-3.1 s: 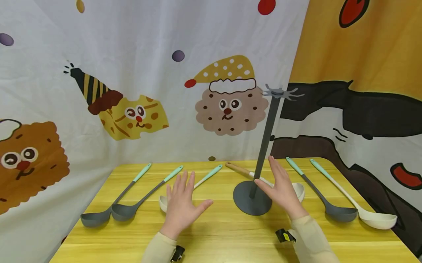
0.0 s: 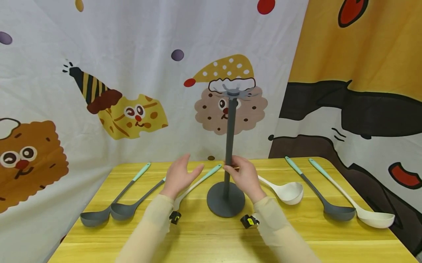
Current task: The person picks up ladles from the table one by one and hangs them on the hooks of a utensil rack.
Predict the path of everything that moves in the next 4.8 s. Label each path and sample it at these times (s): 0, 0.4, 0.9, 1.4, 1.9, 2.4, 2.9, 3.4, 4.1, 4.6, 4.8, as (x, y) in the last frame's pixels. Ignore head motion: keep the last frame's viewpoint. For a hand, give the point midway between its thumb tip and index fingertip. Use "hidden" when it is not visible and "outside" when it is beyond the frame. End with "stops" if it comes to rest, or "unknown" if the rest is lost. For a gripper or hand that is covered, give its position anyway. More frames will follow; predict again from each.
white ladle with mint handle: (192, 188) (192, 188) (192, 188) (192, 188) (192, 188) (192, 188) (198, 183) (198, 183) (200, 171) (199, 164) (200, 162)
left hand: (197, 161) (196, 167) (197, 169) (198, 173) (197, 178) (196, 186) (195, 186) (194, 185) (197, 177) (197, 171) (197, 169)

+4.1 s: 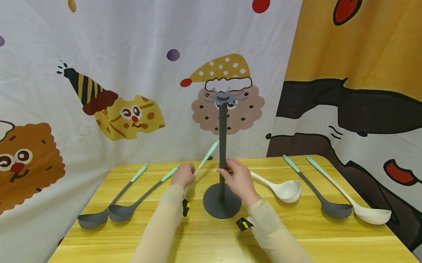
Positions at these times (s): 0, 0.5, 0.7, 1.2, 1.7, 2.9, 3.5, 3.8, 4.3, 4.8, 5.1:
white ladle with mint handle: (196, 172) (195, 165) (195, 163) (197, 153) (199, 144) (200, 134) (202, 135) (205, 136) (206, 137) stops
left hand: (195, 177) (195, 171) (195, 169) (197, 161) (202, 152) (204, 143) (205, 145) (207, 147) (209, 148) (211, 148) (213, 149)

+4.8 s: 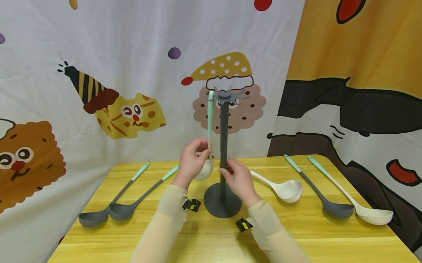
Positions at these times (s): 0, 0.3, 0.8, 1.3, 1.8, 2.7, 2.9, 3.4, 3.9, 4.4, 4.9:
left hand: (212, 147) (214, 148) (215, 148) (206, 146) (201, 148) (198, 161) (196, 165) (190, 172) (183, 172) (174, 173) (169, 175)

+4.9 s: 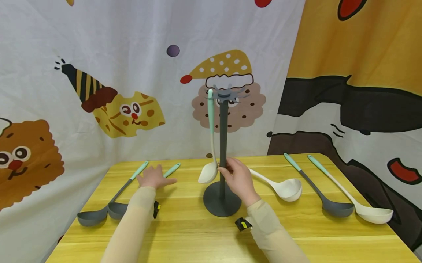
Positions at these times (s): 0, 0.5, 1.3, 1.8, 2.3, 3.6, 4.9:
gray ladle with mint handle: (164, 176) (164, 176) (157, 182) (157, 182) (157, 182) (168, 157) (179, 145)
left hand: (168, 174) (164, 181) (153, 183) (151, 183) (153, 183) (168, 162) (182, 149)

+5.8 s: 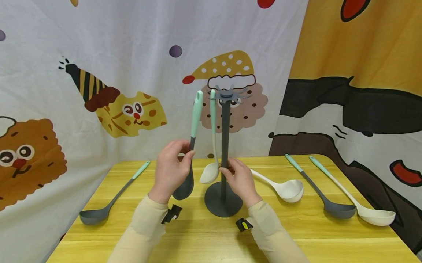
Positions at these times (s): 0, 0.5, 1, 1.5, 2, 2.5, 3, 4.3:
gray ladle with mint handle: (192, 145) (195, 145) (198, 146) (204, 148) (208, 149) stops
left hand: (195, 150) (197, 150) (200, 152) (207, 154) (212, 156) (214, 156) (213, 155) (186, 160)

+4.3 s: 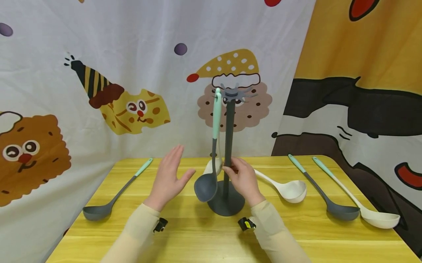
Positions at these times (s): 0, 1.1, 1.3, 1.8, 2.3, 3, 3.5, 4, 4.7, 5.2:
white ladle with mint handle: (219, 142) (219, 142) (219, 142) (221, 131) (230, 130) stops
gray ladle with mint handle: (214, 147) (214, 147) (214, 147) (212, 140) (214, 132) stops
right hand: (224, 166) (224, 166) (224, 165) (223, 164) (223, 163) (223, 163) (223, 162) (224, 163) (234, 152) (229, 144)

